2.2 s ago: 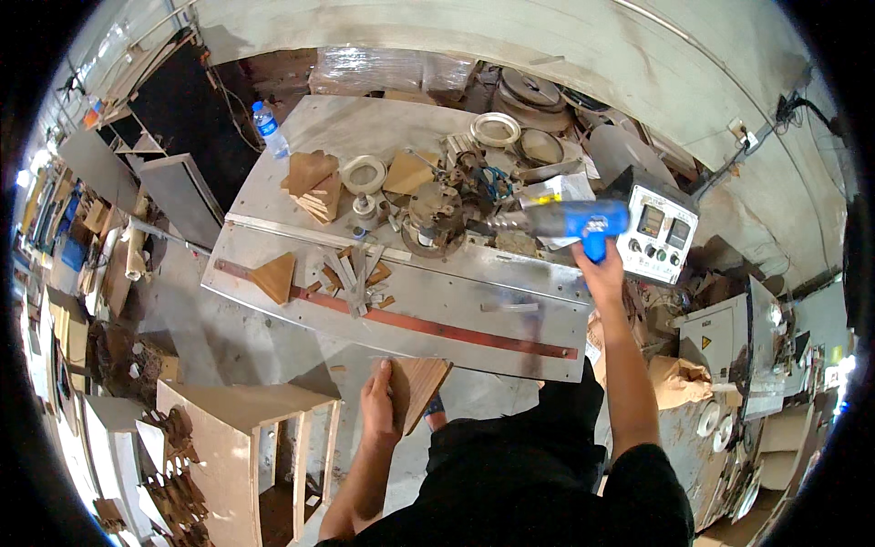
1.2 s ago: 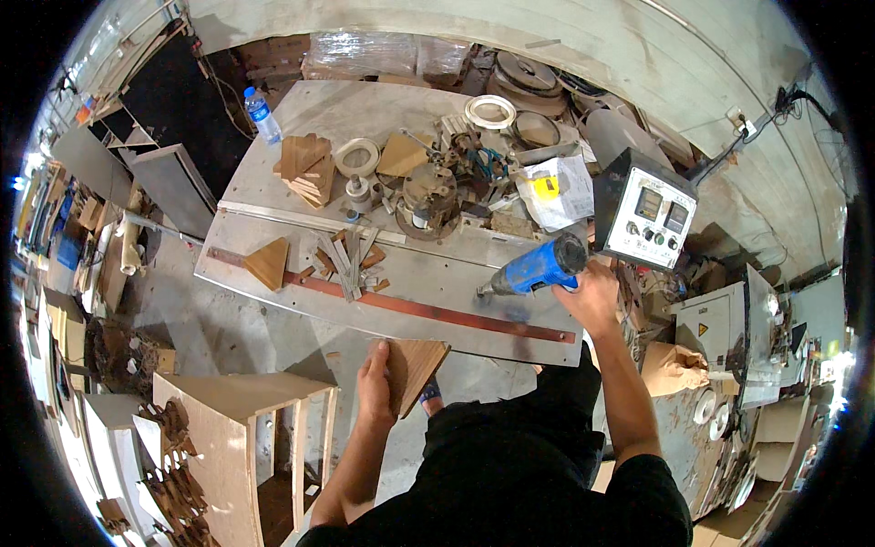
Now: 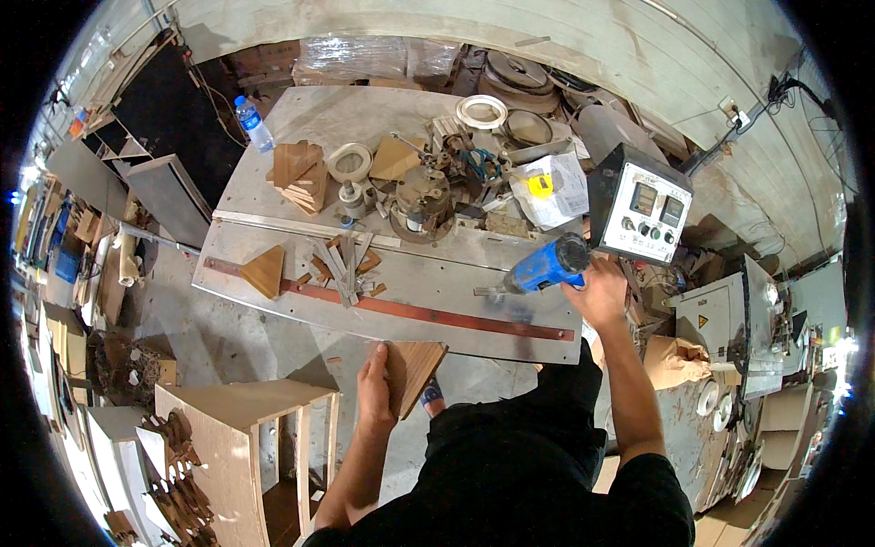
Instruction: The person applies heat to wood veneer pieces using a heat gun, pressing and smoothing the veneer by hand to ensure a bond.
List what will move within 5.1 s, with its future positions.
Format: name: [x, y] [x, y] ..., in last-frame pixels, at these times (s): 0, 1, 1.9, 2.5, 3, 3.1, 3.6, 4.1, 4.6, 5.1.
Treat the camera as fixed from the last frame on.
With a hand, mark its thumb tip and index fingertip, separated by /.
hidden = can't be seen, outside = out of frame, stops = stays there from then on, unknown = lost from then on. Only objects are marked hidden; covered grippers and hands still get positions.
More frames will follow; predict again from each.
blue heat gun: [548, 264] [561, 266] [569, 265] [536, 262] [526, 263] [526, 263] [525, 264] [529, 264] [548, 265] [564, 266]
right hand: [568, 283]/[583, 267] [583, 285]/[592, 263] [591, 282]/[600, 266] [558, 280]/[569, 262] [548, 279]/[561, 263] [548, 279]/[560, 263] [548, 280]/[560, 265] [552, 281]/[564, 266] [566, 285]/[579, 270] [582, 285]/[596, 273]

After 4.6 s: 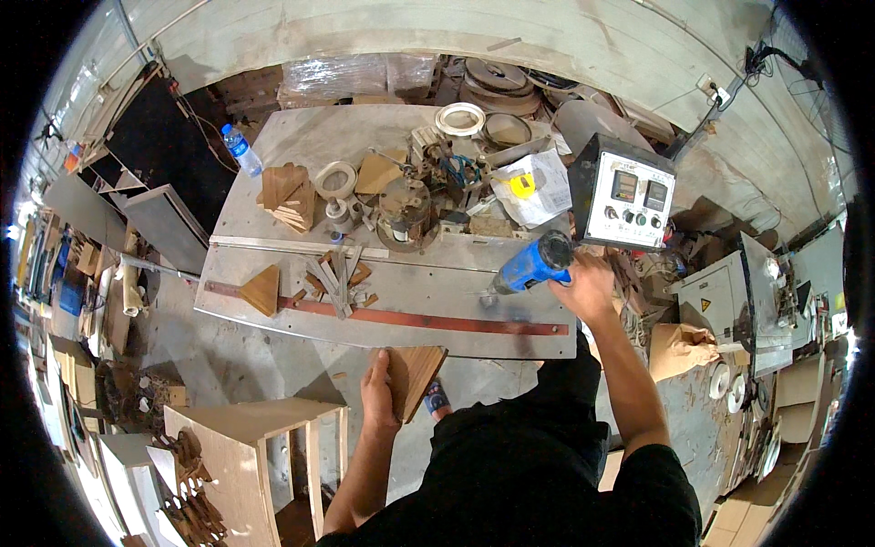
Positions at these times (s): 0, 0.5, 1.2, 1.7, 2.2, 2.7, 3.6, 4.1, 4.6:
blue heat gun: [535, 263] [552, 261] [563, 260] [562, 261] [534, 261] [520, 260] [562, 263] [532, 263] [514, 264]
right hand: [555, 280]/[566, 264] [572, 279]/[584, 265] [584, 277]/[594, 263] [581, 280]/[591, 268] [551, 280]/[566, 271] [539, 276]/[549, 264] [580, 285]/[592, 271] [551, 283]/[562, 268] [534, 282]/[545, 267]

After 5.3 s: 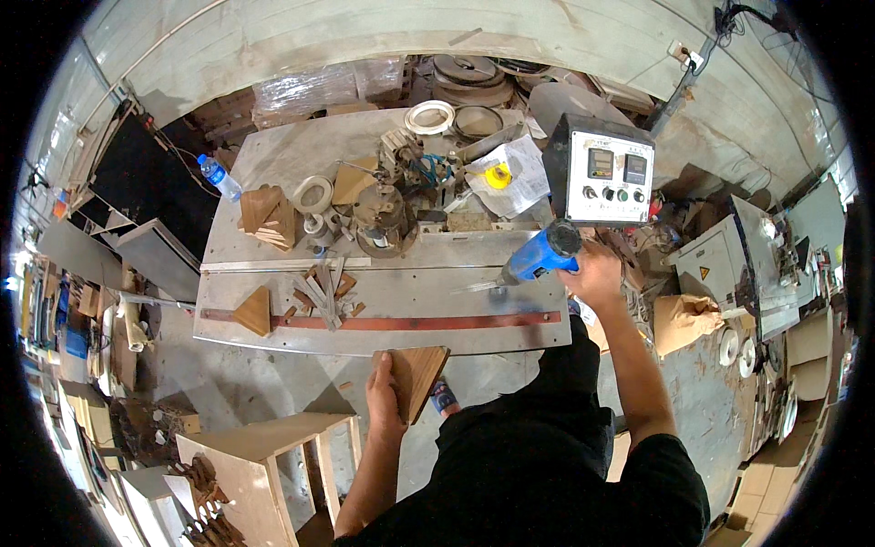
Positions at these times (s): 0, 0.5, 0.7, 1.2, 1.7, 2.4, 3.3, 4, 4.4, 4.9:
blue heat gun: [541, 252] [523, 210] [506, 207] [486, 199] [485, 197] [485, 197] [485, 197] hidden hidden hidden
triangular wood panel: [416, 376] [411, 375] [406, 380] [412, 386] [458, 295] [487, 280] [491, 266] [489, 273] stops
veneer edge strip: [494, 284] [494, 284] [494, 284] [494, 284] [488, 272] [515, 287] [515, 257] [514, 260] stops
left hand: [384, 356]/[399, 358] [378, 354]/[395, 355] [374, 362]/[389, 363] [380, 370]/[394, 370] [445, 282]/[439, 278] [473, 279]/[461, 268] [464, 286]/[451, 266] [461, 293]/[452, 273] stops
right hand: [562, 269]/[574, 253] [533, 232]/[546, 222] [516, 230]/[526, 229] [497, 213]/[509, 219] [513, 296]/[508, 281] [497, 311]/[496, 291] [516, 283]/[516, 268] stops

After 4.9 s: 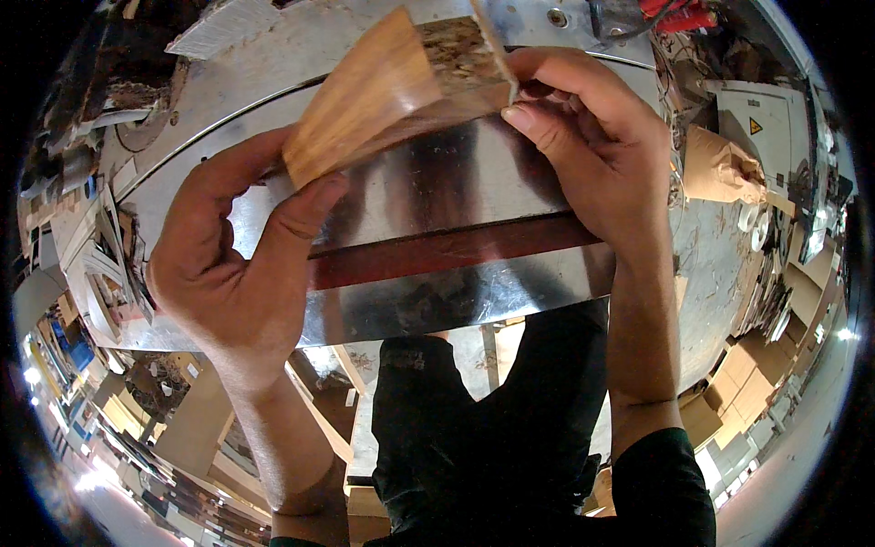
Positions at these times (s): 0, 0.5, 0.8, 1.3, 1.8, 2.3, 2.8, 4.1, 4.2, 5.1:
triangular wood panel: [405, 93] [389, 107] [377, 119] [362, 132] [350, 149] [345, 163] [352, 182] [300, 523] [298, 529] outside
veneer edge strip: [495, 55] [452, 86] [444, 100] [437, 121] [423, 137] [408, 154] [406, 178] [370, 152] [376, 155] [420, 419]
left hand: [318, 183]/[272, 138] [314, 192]/[270, 142] [302, 203]/[272, 152] [300, 198]/[278, 145] [305, 204]/[277, 157] [304, 202]/[277, 155] [292, 201]/[279, 170] [259, 546]/[234, 413] outside/[238, 441] outside
right hand: [518, 119]/[514, 68] [513, 111]/[506, 71] [519, 111]/[508, 75] [521, 117]/[518, 76] [519, 117]/[515, 76] [518, 121]/[510, 75] [519, 121]/[507, 81] [517, 534]/outside [516, 530]/outside unknown

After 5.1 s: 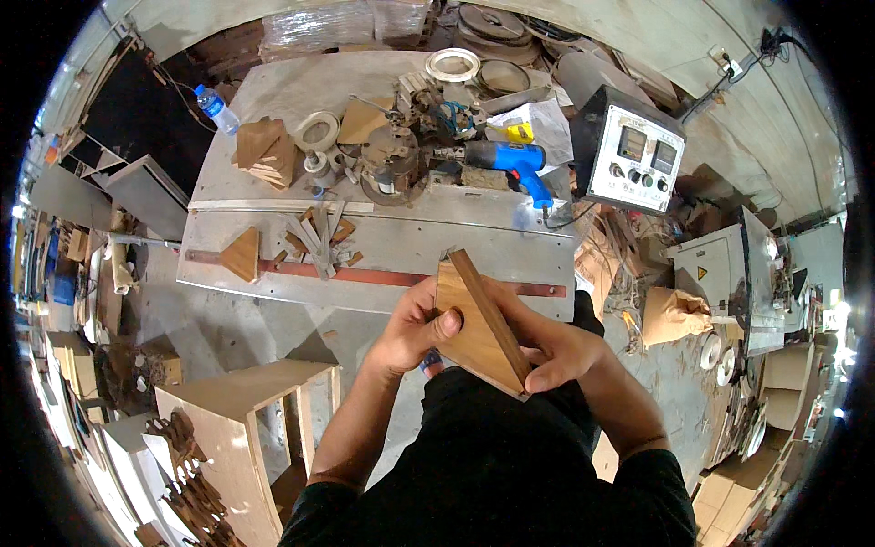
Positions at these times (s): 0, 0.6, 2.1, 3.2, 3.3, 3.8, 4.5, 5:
triangular wood panel: [476, 332] [503, 328] [550, 362] [546, 364] [546, 363] [540, 346] [538, 334] [541, 349]
veneer edge strip: [492, 317] [525, 311] [576, 351] [579, 352] [579, 352] [575, 331] [574, 318] [577, 335]
left hand: [456, 317]/[477, 291] [493, 311]/[503, 289] [555, 349]/[545, 308] [559, 338]/[544, 305] [559, 336]/[545, 303] [549, 315]/[545, 271] [546, 293]/[536, 285] [558, 318]/[556, 287]
right hand: [533, 391]/[474, 284] [556, 389]/[499, 279] [577, 284]/[536, 307] [580, 294]/[530, 296] [581, 293]/[531, 295] [569, 280]/[520, 270] [588, 304]/[539, 234] [588, 295]/[515, 257]

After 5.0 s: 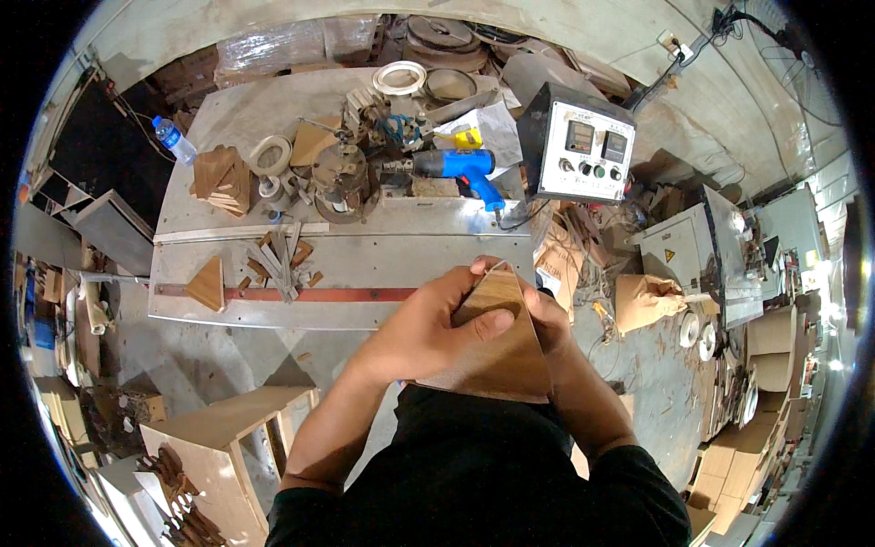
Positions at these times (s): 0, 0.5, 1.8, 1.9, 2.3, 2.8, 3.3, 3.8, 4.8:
triangular wood panel: [499, 350] [506, 364] [504, 371] [503, 373] [493, 371] [494, 368] [461, 331] [459, 330] [488, 375]
veneer edge strip: [533, 332] [536, 351] [538, 361] [537, 360] [526, 360] [521, 358] [481, 309] [479, 310] [521, 367]
left hand: [511, 318]/[508, 287] [514, 362]/[498, 323] [516, 370]/[511, 333] [513, 365]/[511, 328] [497, 366]/[501, 328] [494, 356]/[494, 326] [448, 300]/[455, 276] [441, 297]/[449, 277] [491, 357]/[492, 330]
right hand: [539, 292]/[465, 262] [551, 320]/[493, 240] [546, 317]/[485, 244] [544, 323]/[481, 245] [525, 317]/[467, 238] [508, 295]/[477, 226] [528, 375]/[485, 245] [530, 390]/[491, 241] [516, 296]/[479, 229]

